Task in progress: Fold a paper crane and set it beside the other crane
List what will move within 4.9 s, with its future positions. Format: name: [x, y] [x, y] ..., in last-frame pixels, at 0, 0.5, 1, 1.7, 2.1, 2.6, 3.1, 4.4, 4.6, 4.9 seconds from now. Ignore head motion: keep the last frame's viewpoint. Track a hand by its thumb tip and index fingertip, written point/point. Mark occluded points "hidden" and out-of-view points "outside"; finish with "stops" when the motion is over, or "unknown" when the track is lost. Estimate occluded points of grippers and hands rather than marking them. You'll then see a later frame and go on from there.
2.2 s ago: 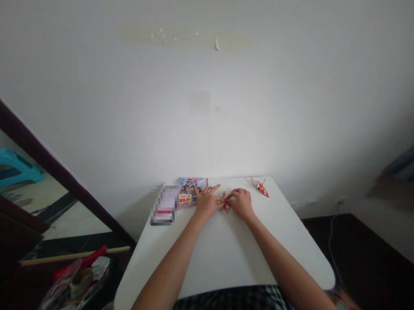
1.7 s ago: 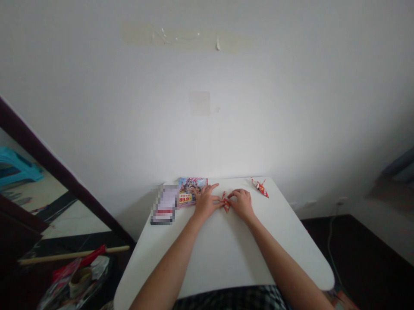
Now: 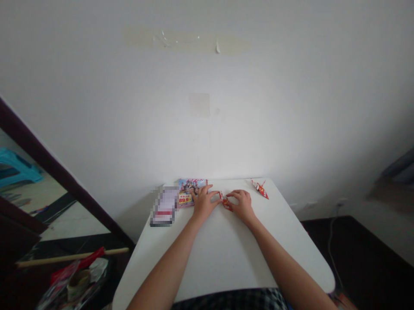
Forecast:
red and white folded paper crane: [225, 201] [233, 195] [231, 197] [227, 199] stops
left hand: [220, 198]/[219, 193] [219, 197]/[218, 190] [218, 196]/[218, 190] [221, 200]/[223, 197] [222, 202]/[223, 199] [223, 203]/[223, 195] [222, 201]/[223, 197] [222, 203]/[222, 203] stops
right hand: [228, 202]/[227, 196] [234, 195]/[233, 192] [233, 198]/[233, 198] [230, 200]/[228, 201] [229, 201]/[228, 196] [229, 201]/[229, 195] [230, 202]/[229, 197] stops

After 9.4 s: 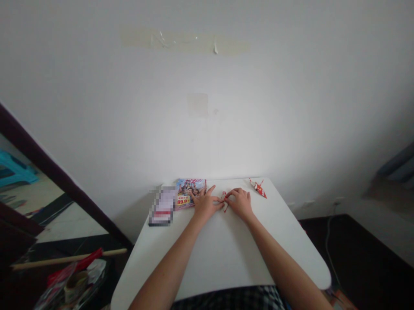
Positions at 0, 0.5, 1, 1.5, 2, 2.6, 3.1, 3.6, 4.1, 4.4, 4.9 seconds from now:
red and white folded paper crane: [224, 201] [225, 201] [226, 201] [229, 196] [233, 195] [228, 198] stops
left hand: [223, 204]/[223, 202] [223, 204]/[222, 202] [222, 204]/[221, 198] [222, 202]/[221, 193] [222, 201]/[221, 194] [222, 199]/[223, 197] stops
right hand: [227, 199]/[227, 197] [227, 199]/[227, 196] [228, 200]/[227, 193] [231, 194]/[231, 190] [236, 190]/[234, 191] [229, 195]/[227, 193] [227, 196]/[227, 196] stops

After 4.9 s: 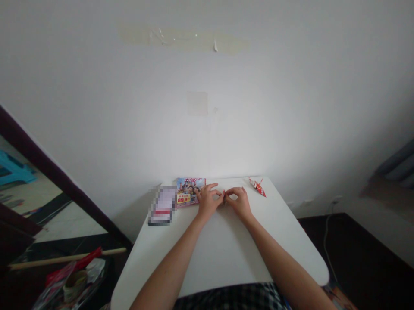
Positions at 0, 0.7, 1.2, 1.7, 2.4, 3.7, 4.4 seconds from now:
right hand: [226, 195]/[225, 196] [227, 195]/[226, 196] [227, 196]/[226, 197] [230, 195]/[228, 196] [228, 196]/[227, 198] [228, 195]/[227, 195] [229, 193]/[229, 186]

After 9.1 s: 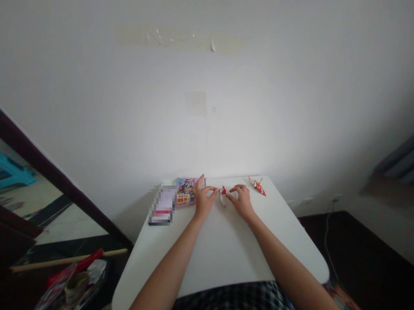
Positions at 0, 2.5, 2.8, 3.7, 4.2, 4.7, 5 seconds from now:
red and white folded paper crane: [223, 195] [223, 201] [223, 201] [224, 200] [224, 199] [225, 199] [226, 202]
left hand: [217, 189]/[217, 191] [226, 199]/[223, 198] [225, 199]/[223, 198] [223, 198]/[222, 200] [221, 198]/[221, 200] stops
right hand: [227, 194]/[229, 192] [226, 199]/[227, 202] [227, 202]/[227, 203] [227, 200]/[229, 203] [229, 201]/[229, 202] [229, 201]/[230, 202] [230, 204]/[232, 206]

